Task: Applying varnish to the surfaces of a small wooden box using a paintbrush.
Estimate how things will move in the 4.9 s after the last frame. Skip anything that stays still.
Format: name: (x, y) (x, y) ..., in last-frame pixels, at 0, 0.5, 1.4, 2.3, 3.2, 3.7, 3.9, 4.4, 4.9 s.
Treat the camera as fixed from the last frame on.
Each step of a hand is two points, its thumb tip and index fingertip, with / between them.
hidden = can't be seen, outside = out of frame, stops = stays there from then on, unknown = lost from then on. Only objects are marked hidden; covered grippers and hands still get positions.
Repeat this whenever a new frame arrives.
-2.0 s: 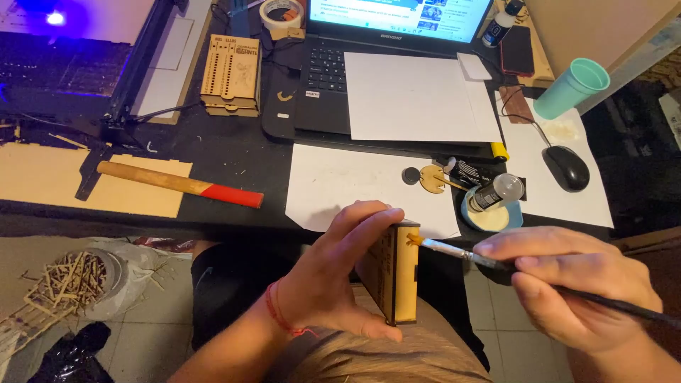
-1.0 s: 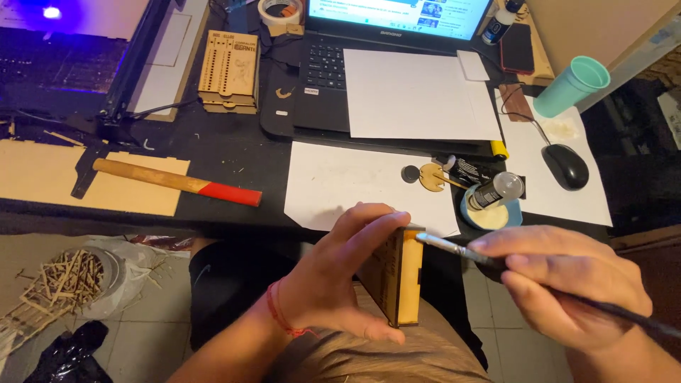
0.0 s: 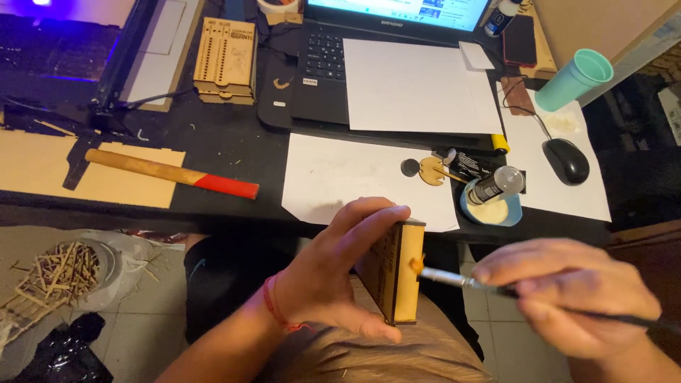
small wooden box: (396, 271) (393, 268) (390, 265) (366, 244) (390, 209) (372, 221) (374, 250) (374, 221) (342, 244)
black-handled paintbrush: (537, 298) (536, 327) (547, 263) (504, 279) (441, 269) (520, 328) (596, 313) (613, 267) (625, 235)
left hand: (394, 342)/(403, 212) (393, 339)/(402, 211) (386, 337)/(396, 206) (298, 210)/(364, 175) (378, 226)/(384, 201) (352, 231)/(365, 193) (353, 247)/(376, 213) (347, 216)/(373, 184) (334, 242)/(344, 195)
right hand: (519, 302)/(526, 302) (513, 327)/(508, 330) (548, 265)/(553, 253) (491, 303)/(485, 288) (403, 284)/(421, 279) (458, 337)/(516, 290) (545, 337)/(577, 333) (592, 234)/(569, 226) (580, 223)/(570, 220)

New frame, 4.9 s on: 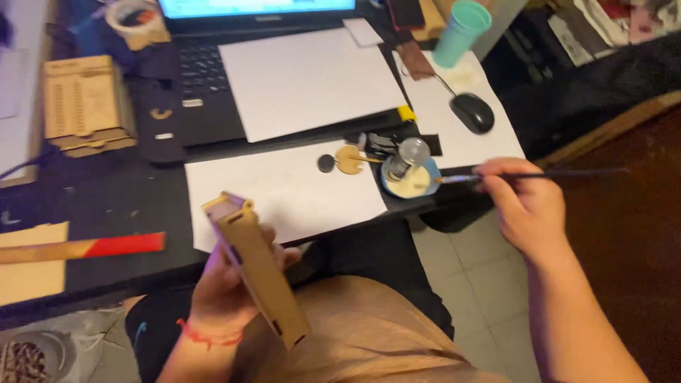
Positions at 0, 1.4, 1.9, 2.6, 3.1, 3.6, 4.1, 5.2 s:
small wooden box: (257, 268) (296, 253) (305, 252) (306, 264) (296, 263) (295, 265) (297, 264) (301, 252)
black-handled paintbrush: (529, 176) (508, 174) (532, 163) (387, 267) (367, 339) (374, 312) (371, 328) (394, 310)
left hand: (243, 271)/(251, 216) (281, 262)/(289, 228) (291, 259)/(298, 229) (275, 266)/(304, 229) (263, 267)/(296, 226) (262, 267)/(300, 226) (266, 266)/(300, 224) (273, 257)/(298, 222)
right hand: (490, 175)/(482, 174) (505, 163)/(501, 176) (533, 147)/(520, 160) (378, 273)/(392, 263) (348, 347)/(361, 339) (349, 323)/(350, 307) (341, 341)/(341, 325) (378, 321)/(380, 306)

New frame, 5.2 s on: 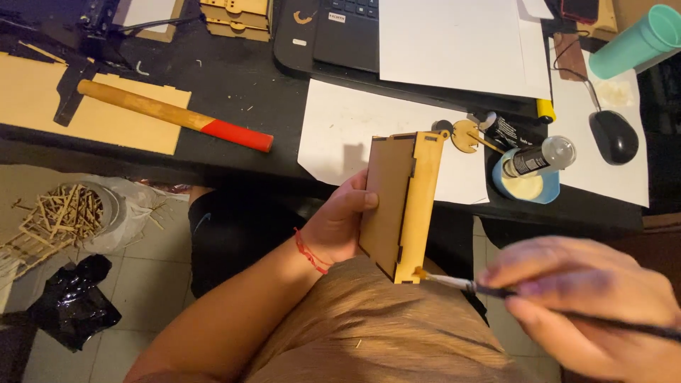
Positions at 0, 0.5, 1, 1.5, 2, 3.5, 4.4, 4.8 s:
small wooden box: (401, 205) (404, 209) (405, 213) (406, 214) (405, 212) (409, 239) (410, 247) (407, 246)
black-handled paintbrush: (537, 303) (536, 332) (518, 360) (546, 331) (511, 338) (618, 236) (627, 271) (592, 286)
left hand: (378, 199)/(403, 174) (379, 200)/(409, 174) (380, 202)/(409, 176) (381, 205)/(410, 175) (382, 203)/(409, 175) (390, 223)/(420, 197) (391, 231)/(422, 202) (390, 231)/(418, 210)
right hand: (508, 307)/(520, 293) (518, 347)/(529, 328) (481, 366)/(469, 334) (525, 330)/(502, 299) (470, 345)/(485, 340) (584, 220)/(611, 216) (581, 240)/(599, 252) (547, 271)/(576, 284)

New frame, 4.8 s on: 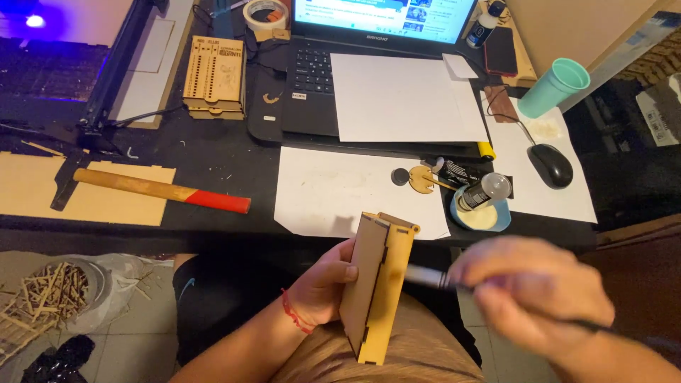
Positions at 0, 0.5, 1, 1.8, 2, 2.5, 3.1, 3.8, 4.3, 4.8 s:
small wooden box: (377, 286) (378, 286) (383, 286) (384, 293) (385, 293) (385, 295) (385, 294) (382, 296) (386, 267) (389, 270)
black-handled paintbrush: (511, 301) (495, 348) (485, 357) (545, 262) (527, 282) (508, 320) (533, 287) (534, 270) (571, 298) (587, 309)
left hand: (358, 274)/(385, 252) (357, 271)/(388, 250) (361, 272)/(390, 252) (364, 280)/(392, 258) (365, 280)/(393, 255) (366, 279)/(399, 257) (366, 280)/(395, 255) (365, 285)/(393, 256) (365, 284)/(367, 241) (369, 288)/(368, 247)
right hand: (475, 293)/(501, 301) (463, 351)/(452, 334) (452, 361)/(448, 349) (525, 243)/(534, 247) (487, 263)/(502, 273) (473, 310)/(519, 323) (499, 269)/(515, 269) (482, 270)/(487, 263) (549, 304)/(567, 290) (565, 316)/(580, 310)

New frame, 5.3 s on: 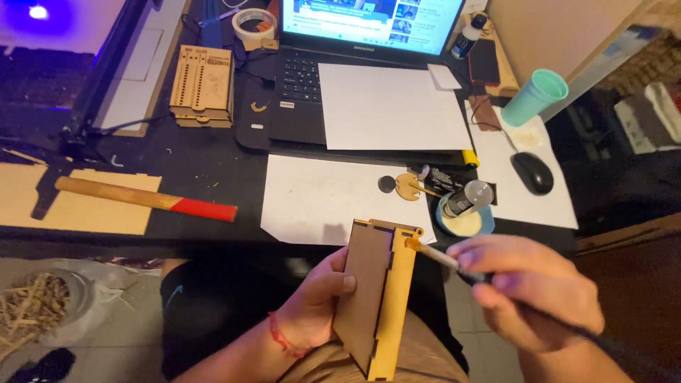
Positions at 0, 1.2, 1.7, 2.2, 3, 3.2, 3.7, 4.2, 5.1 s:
small wooden box: (376, 298) (377, 306) (379, 304) (378, 301) (376, 281) (375, 281) (374, 283) (377, 294) (381, 299)
black-handled paintbrush: (518, 303) (504, 318) (492, 325) (467, 369) (458, 317) outside (471, 328) (488, 297) (480, 321)
left hand: (354, 283)/(384, 259) (355, 287)/(393, 267) (357, 288)/(396, 264) (355, 284)/(389, 265) (352, 267)/(395, 252) (349, 270)/(384, 245) (349, 272)/(377, 253) (354, 279)/(386, 260) (359, 286)/(395, 263)
right hand: (480, 299)/(499, 291) (466, 317)/(484, 314) (460, 338)/(466, 328) (440, 379)/(434, 352) (430, 320)/(442, 306) outside/(414, 378) (449, 332)/(460, 343) (452, 292)/(483, 293) (445, 321)/(451, 303)

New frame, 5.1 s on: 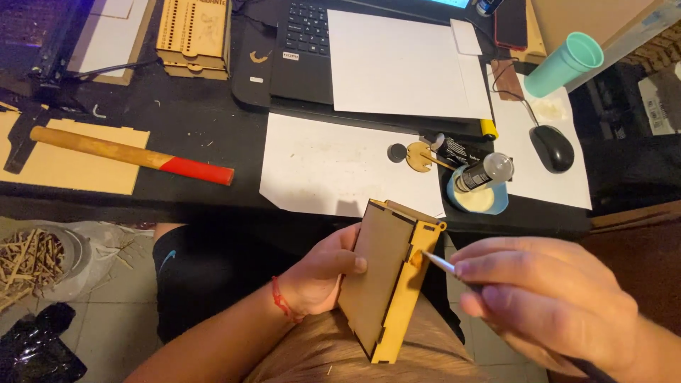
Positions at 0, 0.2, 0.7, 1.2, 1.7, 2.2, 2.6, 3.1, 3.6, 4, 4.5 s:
small wooden box: (389, 279) (387, 276) (386, 276) (386, 273) (384, 269) (380, 253) (366, 227) (359, 190) (349, 136) (332, 155) (391, 174)
black-handled paintbrush: (511, 315) (511, 292) (451, 374) (414, 374) (415, 374) outside (588, 311) (568, 316) (550, 284) (563, 238) (596, 283)
left hand: (367, 264)/(405, 240) (366, 262)/(401, 238) (362, 262)/(394, 238) (364, 258)/(397, 237) (361, 255)/(398, 233) (354, 245)/(384, 217) (360, 236)/(346, 201) (341, 196)/(343, 165) (308, 133)/(344, 114) (309, 168)/(321, 149) (358, 173)/(381, 149)
right hand: (467, 312)/(479, 294) (470, 293)/(496, 287) (458, 382)/(440, 355) (454, 377)/outside outside/(416, 369) outside (601, 314)/(594, 307) (558, 311)/(571, 308) (543, 285)/(557, 284) (543, 231)/(551, 230) (561, 271)/(579, 266)

